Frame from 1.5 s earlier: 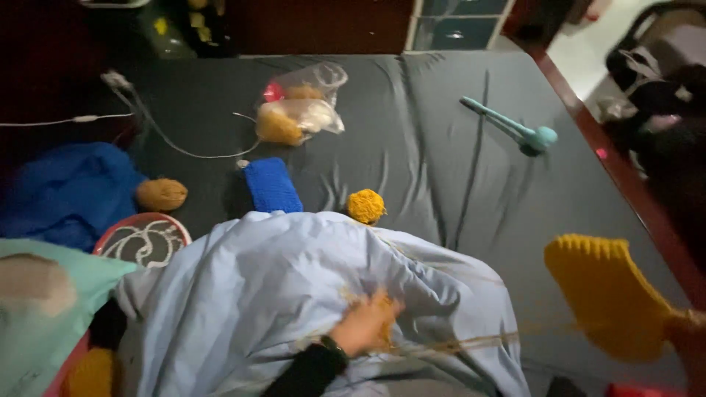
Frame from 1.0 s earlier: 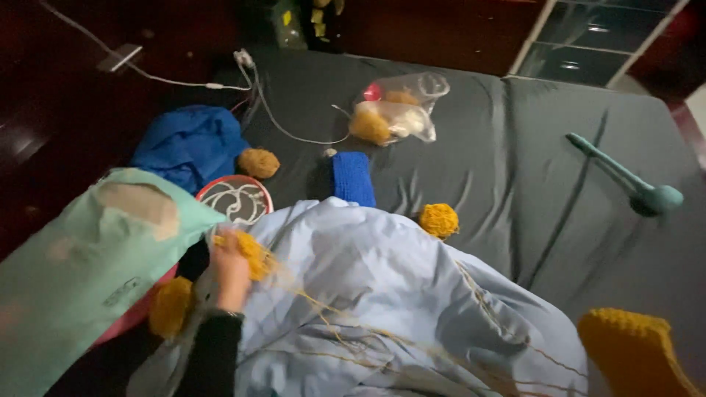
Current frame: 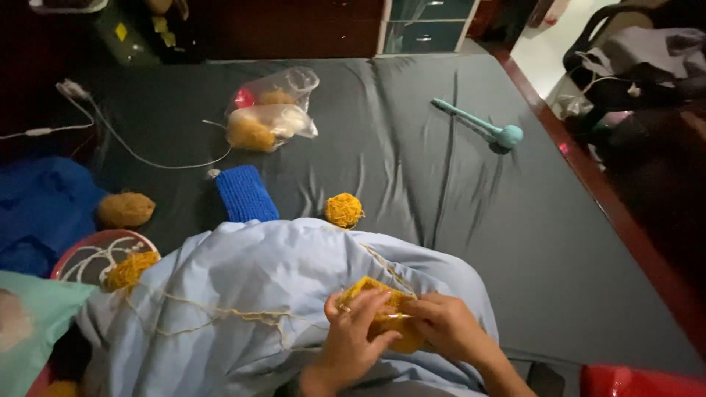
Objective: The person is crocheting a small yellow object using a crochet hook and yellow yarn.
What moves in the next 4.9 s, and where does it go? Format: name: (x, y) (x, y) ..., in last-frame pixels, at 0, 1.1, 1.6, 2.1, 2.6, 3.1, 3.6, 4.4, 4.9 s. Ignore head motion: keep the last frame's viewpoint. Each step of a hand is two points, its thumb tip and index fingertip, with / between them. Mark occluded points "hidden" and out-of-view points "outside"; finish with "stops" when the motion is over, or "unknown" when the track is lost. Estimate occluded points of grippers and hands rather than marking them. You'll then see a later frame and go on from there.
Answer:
yellow crocheted piece: (384, 313) (379, 332) (389, 352) (387, 342) (365, 311) (389, 313) (393, 329) (381, 323) (391, 352)
metal crochet hook: (395, 315) (394, 333) (387, 327) (384, 332) (378, 318) (386, 330) (402, 330) (398, 341) (405, 335)
left hand: (397, 337)/(390, 294) (373, 345)/(377, 296) (377, 338)/(371, 284) (375, 338)/(368, 339) (376, 328)/(368, 289) (384, 333)/(366, 289) (372, 336)/(366, 330) (393, 343)/(398, 299) (385, 343)/(384, 321)
right hand: (415, 320)/(402, 312) (407, 340)/(394, 332) (398, 335)/(386, 328) (422, 337)/(394, 331) (418, 340)/(387, 321) (395, 335)/(396, 333) (424, 336)/(415, 336) (409, 345)/(416, 348) (413, 343)/(412, 339)

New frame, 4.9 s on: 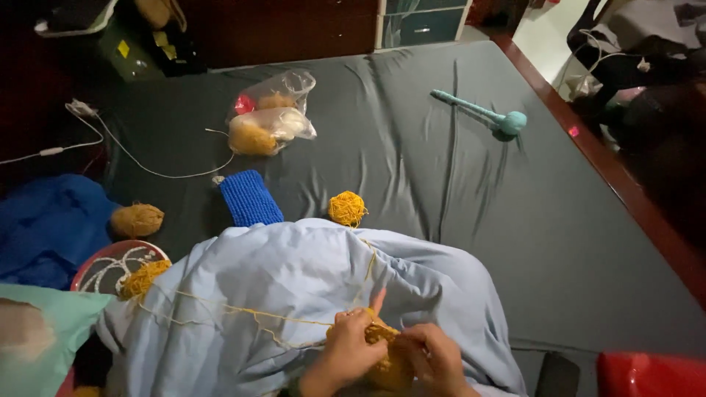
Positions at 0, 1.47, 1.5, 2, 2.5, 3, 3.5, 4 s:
yellow crocheted piece: (384, 353) (403, 359) (402, 359) (387, 347) (378, 307) (387, 351) (387, 308) (387, 368)
metal crochet hook: (397, 335) (390, 331) (389, 331) (387, 330) (392, 319) (403, 336) (394, 316) (401, 336)
left hand: (378, 344)/(376, 322) (385, 350)/(403, 325) (381, 351)/(393, 337) (374, 341)/(377, 338) (387, 330)/(378, 307) (365, 342)/(366, 339) (390, 340)/(378, 289) (370, 358)/(363, 344)
right hand: (405, 342)/(404, 339) (418, 338)/(397, 330) (417, 338)/(396, 330) (426, 336)/(398, 328) (394, 322)/(401, 324) (417, 341)/(415, 339) (405, 335)/(400, 324) (423, 338)/(415, 333)

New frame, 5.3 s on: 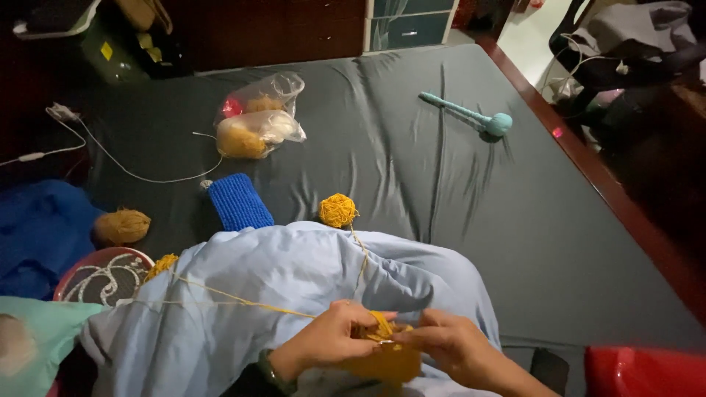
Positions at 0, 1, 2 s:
yellow crocheted piece: (388, 355) (381, 318) (383, 336)
metal crochet hook: (387, 341) (381, 322) (390, 326)
left hand: (375, 348)/(371, 344) (381, 329)/(381, 313) (373, 345)/(366, 336)
right hand: (415, 342)/(396, 337) (394, 326)/(394, 323) (404, 333)/(402, 326)

